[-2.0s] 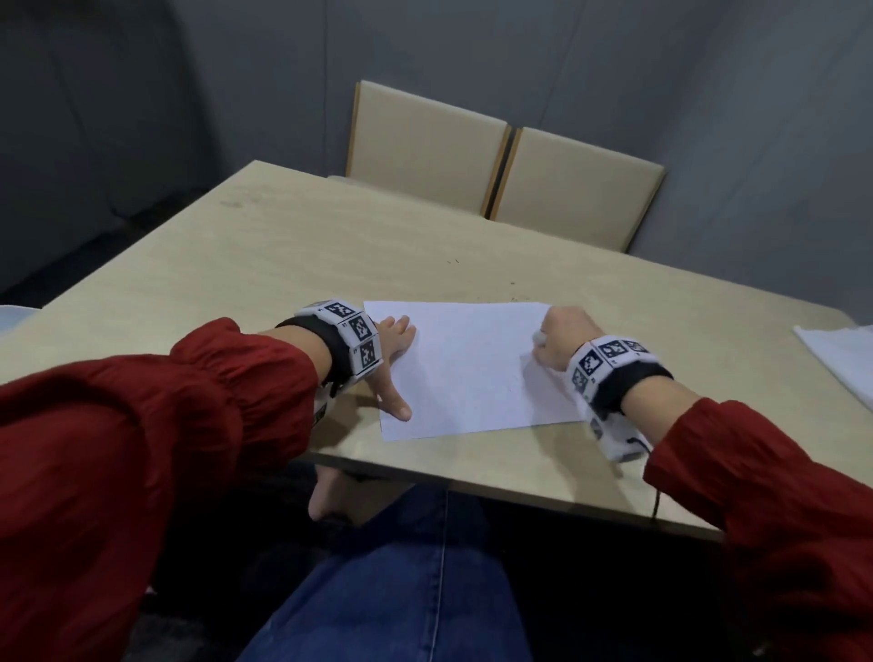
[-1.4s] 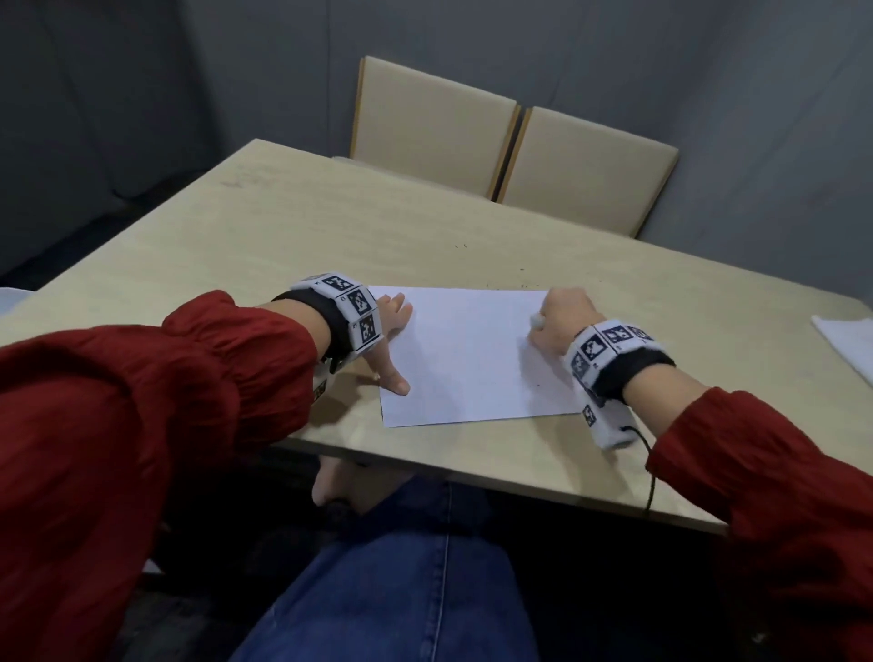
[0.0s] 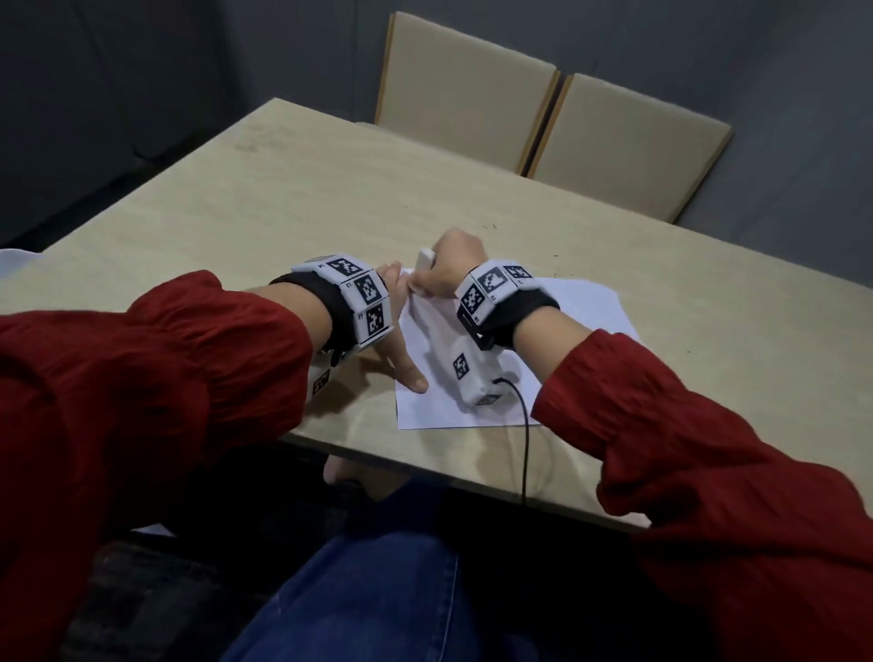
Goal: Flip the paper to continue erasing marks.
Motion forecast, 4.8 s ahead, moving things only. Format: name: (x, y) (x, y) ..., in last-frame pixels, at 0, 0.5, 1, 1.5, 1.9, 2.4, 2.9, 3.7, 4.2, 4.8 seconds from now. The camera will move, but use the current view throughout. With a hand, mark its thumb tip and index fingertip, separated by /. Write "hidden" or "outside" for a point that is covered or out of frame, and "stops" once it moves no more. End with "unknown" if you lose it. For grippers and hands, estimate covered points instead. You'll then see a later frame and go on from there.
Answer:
white sheet of paper: (516, 360) (520, 358) (515, 357) (514, 350) (502, 347) (516, 350) (521, 350) (521, 353) (527, 342) (728, 149)
small white eraser: (424, 259) (442, 267) (436, 258) (438, 254) (484, 253) (581, 271) (651, 292) hidden hidden outside
left hand: (427, 383)/(409, 267) (428, 383)/(405, 268) (430, 382)/(407, 270) (432, 382)/(409, 265) (432, 382)/(405, 266) (432, 381)/(405, 264) (425, 381)/(407, 265) (432, 389)/(418, 286) (439, 374)/(422, 293) (655, 95)/outside
right hand: (408, 277)/(431, 281) (447, 271)/(467, 279) (441, 260)/(458, 268) (432, 260)/(449, 266) (487, 250)/(504, 266) (567, 290)/(595, 292) (658, 292)/(670, 304) (617, 356)/(641, 363) (631, 340)/(657, 358) outside

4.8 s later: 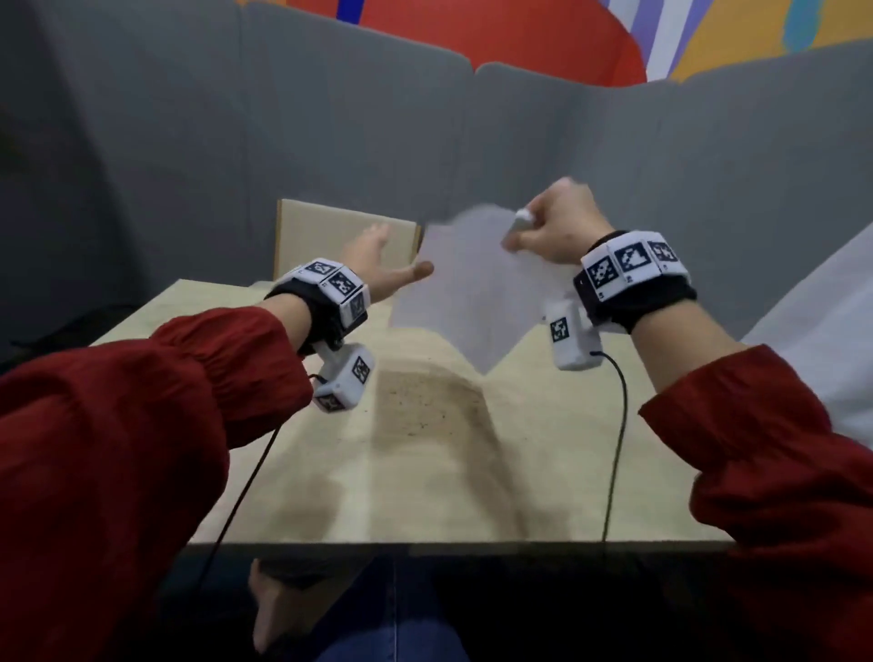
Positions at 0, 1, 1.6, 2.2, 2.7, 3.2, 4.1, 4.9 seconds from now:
white sheet of paper: (475, 284) (452, 255) (450, 233) (471, 324) (470, 288) (444, 353) (448, 508) (450, 517)
small white eraser: (524, 217) (609, 164) (558, 226) (538, 275) (623, 248) (573, 339) (455, 439) hidden
left hand: (428, 263)/(382, 219) (405, 170)/(399, 195) (384, 204)/(379, 204) (437, 258)/(412, 221) (371, 238)/(371, 262) (347, 317)/(349, 318) (360, 439)/(363, 399) (370, 493)/(378, 424)
right hand: (511, 238)/(523, 246) (584, 167)/(582, 191) (521, 204)/(548, 245) (501, 296)/(533, 305) (602, 231)/(598, 235) (551, 340)/(551, 328) (455, 443)/(451, 439) (409, 422)/(410, 419)

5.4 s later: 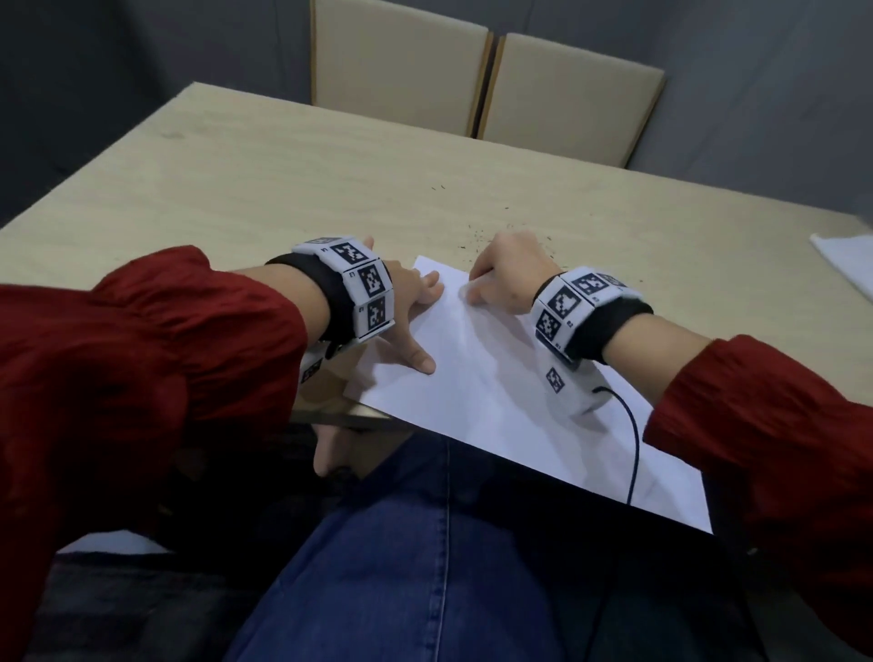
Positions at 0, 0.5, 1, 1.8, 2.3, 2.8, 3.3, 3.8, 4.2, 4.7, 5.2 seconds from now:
white sheet of paper: (525, 396) (523, 387) (519, 378) (607, 126) outside outside outside outside outside (581, 63) (610, 21)
small white eraser: hidden hidden (609, 305) outside outside hidden hidden hidden (698, 201) (682, 237) (703, 227)
left hand: (440, 366)/(441, 278) (442, 365)/(436, 280) (434, 361)/(441, 273) (567, 55)/outside outside outside outside (393, 77)/(399, 79) (401, 126)/(417, 116) (443, 223)/(456, 156) (460, 197)/(414, 86)
right hand: (478, 298)/(480, 298) (538, 264)/(539, 270) (586, 332)/(609, 318) outside outside (601, 74)/(601, 96) (610, 116)/(622, 134) (698, 123)/(662, 228) (611, 204)/(663, 226) (624, 234)/(636, 244) (645, 213)/(670, 230)

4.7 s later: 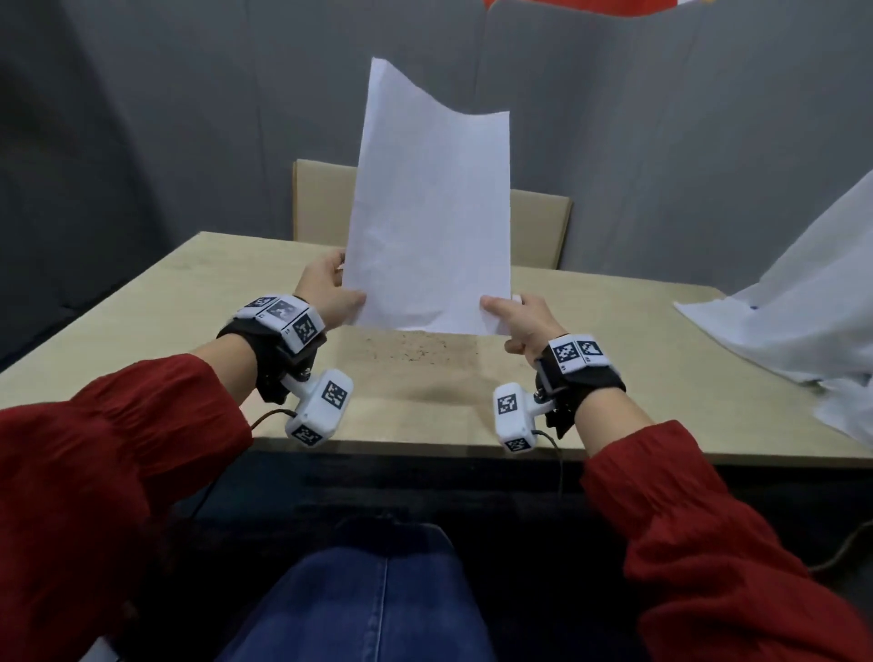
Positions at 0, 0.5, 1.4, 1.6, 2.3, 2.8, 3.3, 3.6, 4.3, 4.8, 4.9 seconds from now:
white sheet of paper: (430, 212) (446, 190) (483, 295) (483, 308) (473, 312) stops
small white eraser: (516, 299) (533, 293) (563, 318) (559, 326) (545, 352) (547, 359) (543, 348) (544, 348) (546, 354) (553, 327) (545, 329)
left hand: (362, 302)/(369, 263) (376, 287)/(343, 228) (464, 331)/(450, 304) (502, 345)/(509, 334) (542, 371)/(535, 339) (542, 372)/(532, 334) (542, 374)/(532, 333) (543, 374)/(533, 333) (542, 374)/(532, 334) (517, 347)/(519, 327) (501, 334)/(510, 319)
right hand: (482, 301)/(490, 306) (498, 288)/(515, 297) (544, 328)/(554, 332) (545, 329)/(560, 338) (548, 349)/(548, 354) (552, 355)/(552, 365) (549, 350)/(543, 354) (550, 350)/(547, 352) (551, 353)/(546, 360) (537, 328)/(553, 333) (533, 332)/(547, 333)

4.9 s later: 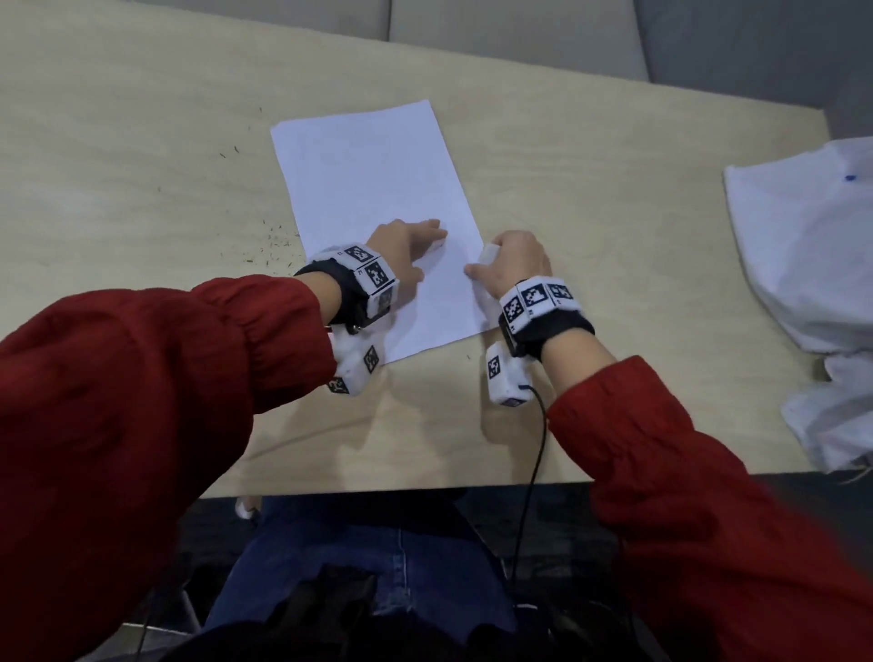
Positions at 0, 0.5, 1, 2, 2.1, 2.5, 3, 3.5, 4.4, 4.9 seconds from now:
white sheet of paper: (383, 225) (411, 203) (499, 127) (580, 34) (603, 34) (641, 108) (594, 141) (592, 126) (584, 134) (589, 136)
small white eraser: (488, 254) (508, 184) (645, 147) (701, 130) (705, 141) (703, 192) (593, 212) (633, 201) (570, 219) (600, 185)
left hand: (416, 266)/(439, 229) (368, 142)/(334, 144) (421, 57)/(397, 68) (425, 42)/outside (429, 49)/(357, 20) (527, 161)/(483, 115) (504, 156)/(501, 116) (495, 211)/(503, 196) (538, 189)/(558, 164) (542, 188)/(552, 146)
right hand: (466, 262)/(492, 255) (485, 189)/(504, 200) (592, 144)/(611, 173) (653, 108)/(662, 118) (662, 118)/(670, 129) (675, 178)/(671, 202) (593, 227)/(581, 219) (628, 209)/(628, 225) (565, 225)/(562, 215) (591, 192)/(572, 185)

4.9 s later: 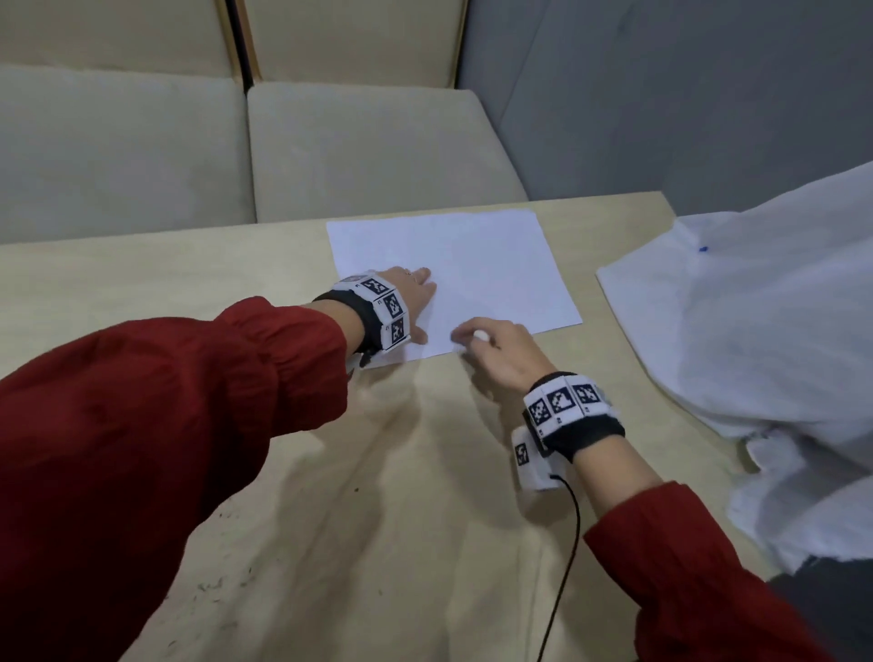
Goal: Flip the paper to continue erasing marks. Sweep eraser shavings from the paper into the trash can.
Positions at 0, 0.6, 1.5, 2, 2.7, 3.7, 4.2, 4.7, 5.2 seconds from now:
small white eraser: (480, 336) (485, 370) (475, 353) (469, 343) (543, 386) stops
left hand: (425, 340)/(426, 289) (440, 353)/(444, 271) (369, 351)/(353, 262) (350, 331)/(334, 276) (289, 414)/(290, 364) (95, 603)/(103, 567) outside outside outside
right hand: (473, 340)/(453, 333) (465, 379)/(445, 375) (483, 326)/(464, 299) (470, 352)/(460, 339) (449, 432)/(473, 384) (241, 616)/(258, 507) outside/(380, 542) (274, 649)/(392, 548) (156, 596)/(258, 499)

